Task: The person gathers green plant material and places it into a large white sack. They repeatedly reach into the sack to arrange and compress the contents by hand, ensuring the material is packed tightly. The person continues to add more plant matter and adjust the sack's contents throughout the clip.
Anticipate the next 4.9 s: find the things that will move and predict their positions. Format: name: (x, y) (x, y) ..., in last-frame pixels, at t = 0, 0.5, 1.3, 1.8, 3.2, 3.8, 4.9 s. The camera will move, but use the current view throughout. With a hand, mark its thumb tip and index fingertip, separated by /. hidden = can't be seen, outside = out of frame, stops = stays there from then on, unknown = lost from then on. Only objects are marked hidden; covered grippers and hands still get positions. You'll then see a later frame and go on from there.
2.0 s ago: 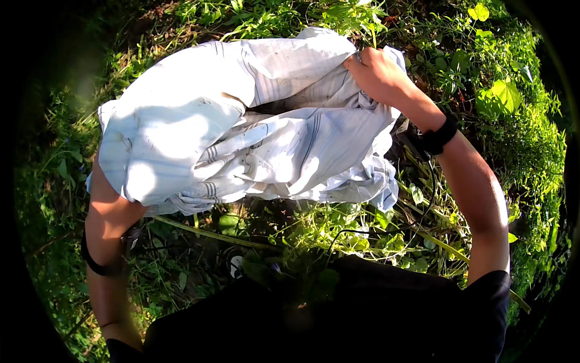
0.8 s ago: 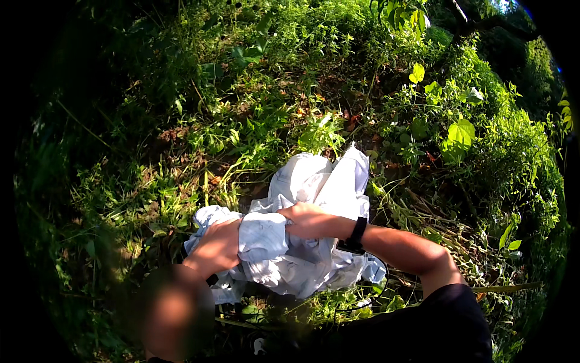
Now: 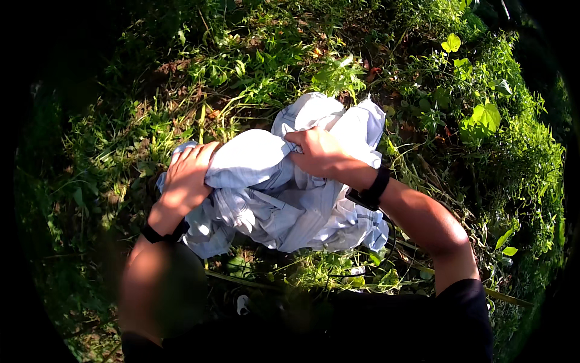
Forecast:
left hand: (204, 183)/(215, 144) (284, 230)/(293, 195) (263, 201)/(268, 187) (72, 161)/(70, 164) (239, 187)/(233, 188) (266, 181)/(260, 181) (251, 208)/(257, 195)
right hand: (294, 155)/(289, 142) (296, 138)/(288, 123) (302, 132)/(300, 123) (298, 130)/(294, 122) (312, 132)/(311, 127) (311, 130)/(309, 124) (333, 123)/(331, 114)

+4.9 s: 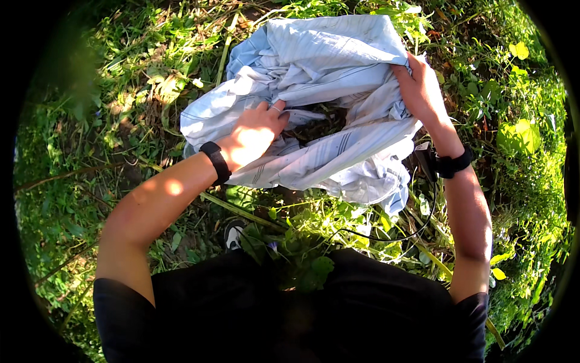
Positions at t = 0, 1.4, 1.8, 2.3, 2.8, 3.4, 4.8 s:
white striped cloth sack: (313, 113) (320, 113) (317, 113) (322, 113) stops
left hand: (269, 131)/(280, 117) (286, 59)/(284, 42) (284, 41)/(296, 36) (295, 53)/(306, 49) (294, 67)/(314, 58) (295, 54)/(310, 49) (290, 68)/(297, 59)
right hand: (394, 62)/(391, 53) (413, 64)/(410, 58) (414, 68)/(417, 57) (433, 67)/(428, 65) (441, 65)/(434, 62) (387, 108)/(410, 51) (408, 91)/(411, 78)

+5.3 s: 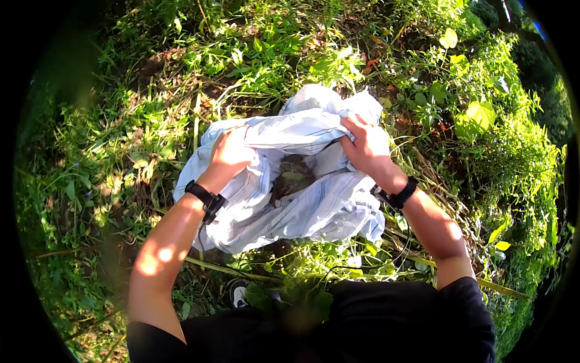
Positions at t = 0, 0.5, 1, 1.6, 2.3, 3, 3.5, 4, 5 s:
left hand: (249, 145)/(250, 130) (240, 137)/(242, 128) (250, 130)/(250, 121) (240, 131)/(247, 112) (273, 133)/(280, 123) (279, 139)/(284, 120) (264, 129)/(257, 106) (292, 224)/(297, 201) (290, 202)/(288, 198)
right hand: (343, 135)/(343, 121) (336, 129)/(337, 114) (352, 125)/(353, 109) (364, 124)/(365, 107) (332, 152)/(334, 123) (340, 131)/(345, 124) (333, 130)/(338, 106) (323, 215)/(307, 196) (313, 190)/(316, 174)

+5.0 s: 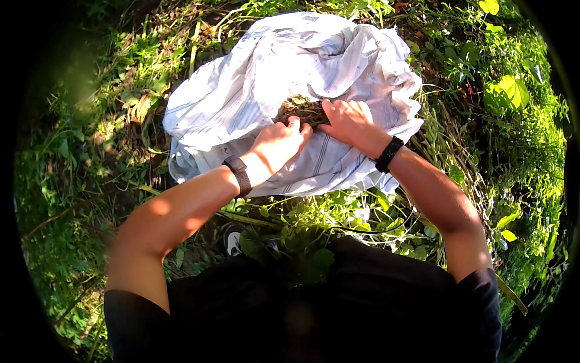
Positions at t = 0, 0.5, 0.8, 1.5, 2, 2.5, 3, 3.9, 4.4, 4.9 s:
small clump of dry leaves and stems: hidden (316, 108) (315, 103) (311, 92) (261, 102) hidden hidden hidden hidden hidden
handful of green leaves: hidden (314, 138) (314, 138) (314, 138) (314, 138) (314, 138) (320, 130) (331, 113) (317, 116) (292, 119)
left hand: (297, 137)/(294, 132) (293, 120)/(297, 111) (296, 105)/(301, 100) (299, 86)/(312, 84) (269, 72)/(285, 87) (109, 136)/(96, 126) (304, 133)/(315, 112) (331, 103)/(342, 111) (305, 97)/(321, 104) (287, 93)/(308, 104)
right hand: (324, 126)/(329, 108) (346, 110)/(350, 115) (340, 100)/(343, 102) (325, 92)/(326, 98) (277, 97)/(282, 79) (322, 113)/(332, 105) (328, 131)/(327, 125) (336, 120)/(332, 106) (330, 116)/(328, 104) (324, 105)/(320, 98)

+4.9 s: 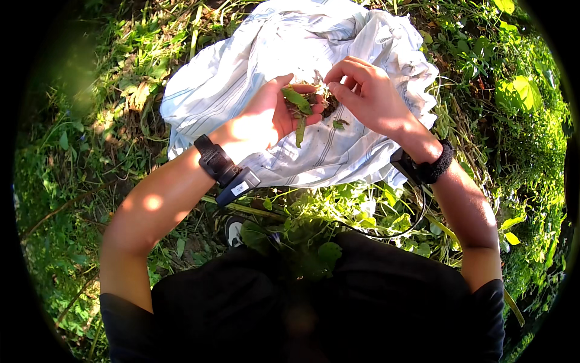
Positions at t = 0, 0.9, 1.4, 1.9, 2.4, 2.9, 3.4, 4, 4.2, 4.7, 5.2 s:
handful of green leaves: (298, 106) (149, 70) hidden hidden hidden hidden hidden hidden hidden hidden hidden
small brown leaf: hidden hidden hidden (346, 76) (477, 61) hidden hidden hidden hidden hidden hidden
left hand: (293, 79)/(316, 91) (145, 42)/(145, 60) (148, 87)/(142, 73) (316, 99)/(314, 90) (314, 77)/(314, 74) (126, 82)/(123, 66) (310, 120)/(309, 113) (291, 106)/(292, 100) (286, 100)/(288, 97) (291, 113)/(292, 104) (298, 111)/(296, 106)
right hand: (333, 93)/(329, 85) (325, 96)/(329, 90) (306, 85)/(312, 81) (352, 82)/(352, 83) (479, 74)/(476, 70) (370, 110)/(372, 97) (337, 105)/(342, 99) (329, 111)/(333, 107) (333, 113)/(336, 110) (330, 114)/(330, 108) (384, 90)/(383, 89)

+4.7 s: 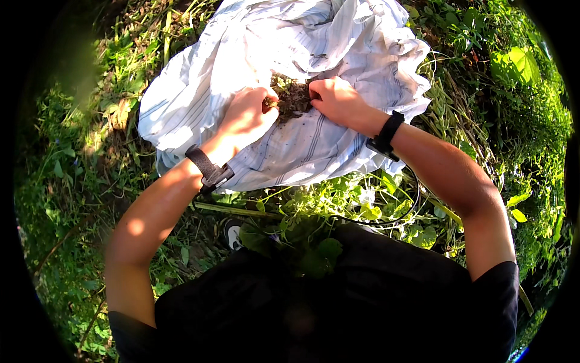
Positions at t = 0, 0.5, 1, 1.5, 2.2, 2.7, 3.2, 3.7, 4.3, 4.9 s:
left hand: (273, 108)/(273, 99) (280, 106)/(277, 101) (94, 135)/(90, 113) (281, 127)/(277, 123) (274, 124)/(272, 120) (282, 124)/(278, 121) (277, 117)/(274, 117) (286, 120)/(281, 116) (80, 114)/(77, 101) (278, 120)/(272, 96)
right hand: (316, 104)/(315, 97) (370, 72)/(368, 72) (481, 67)/(482, 56) (316, 107)/(323, 96) (453, 39)/(445, 36) (328, 92)/(333, 88) (319, 98)/(321, 95) (306, 108)/(314, 102) (315, 99)/(321, 96) (314, 113)/(315, 110)

